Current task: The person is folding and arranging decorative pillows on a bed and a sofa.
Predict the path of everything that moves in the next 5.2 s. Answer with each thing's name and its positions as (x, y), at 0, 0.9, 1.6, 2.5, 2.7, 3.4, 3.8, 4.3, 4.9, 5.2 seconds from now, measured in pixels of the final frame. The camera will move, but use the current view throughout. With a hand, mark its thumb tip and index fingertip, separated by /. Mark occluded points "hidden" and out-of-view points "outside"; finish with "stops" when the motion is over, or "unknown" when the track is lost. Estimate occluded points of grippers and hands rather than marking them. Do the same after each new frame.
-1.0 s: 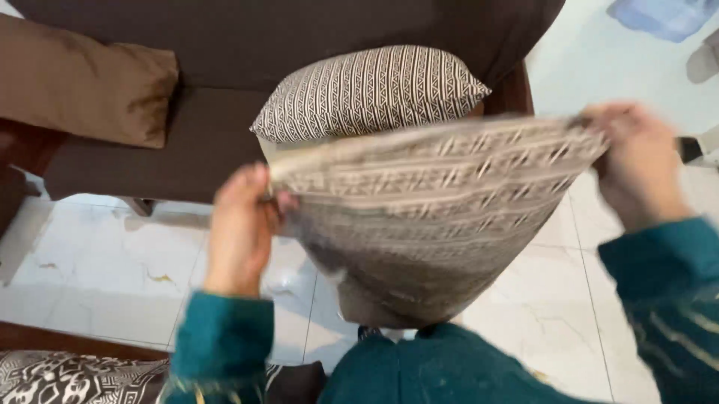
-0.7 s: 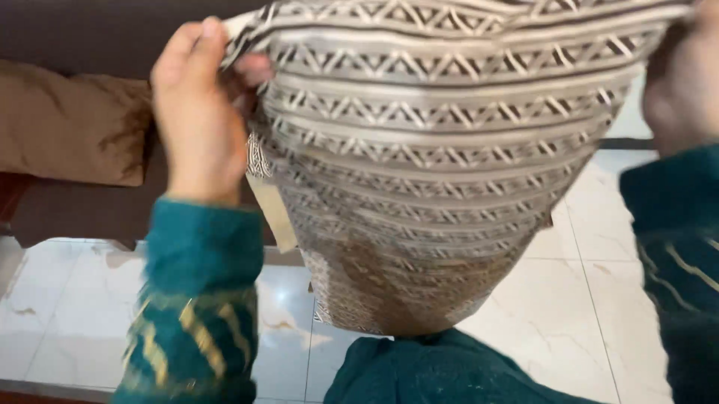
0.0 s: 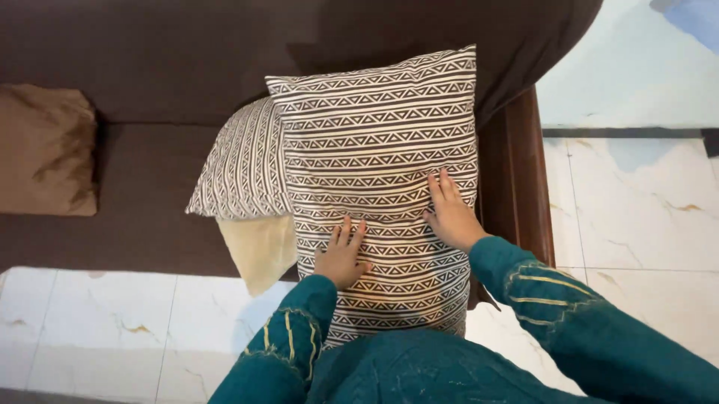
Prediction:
large black-and-cream patterned pillow: (382, 196) (392, 214) stops
left hand: (372, 267)/(363, 222) (512, 299)/(535, 242) outside outside unknown
right hand: (423, 214)/(432, 175) (615, 324)/(687, 302) outside unknown

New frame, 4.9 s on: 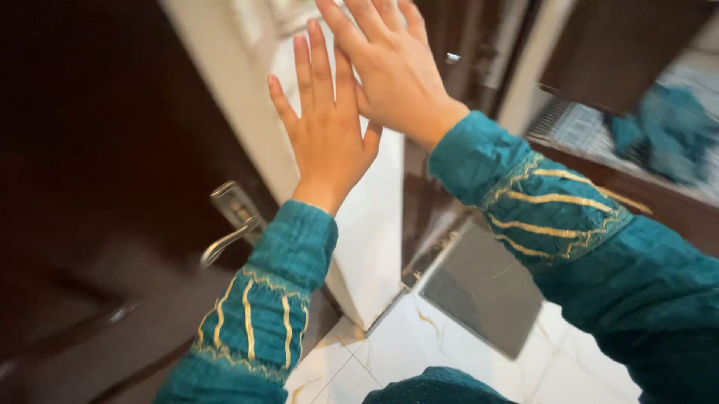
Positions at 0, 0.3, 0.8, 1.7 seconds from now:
left hand: (375, 115)/(340, 41) (475, 151)/(484, 88) outside unknown
right hand: (344, 61)/(326, 2) (479, 124)/(490, 58) outside unknown

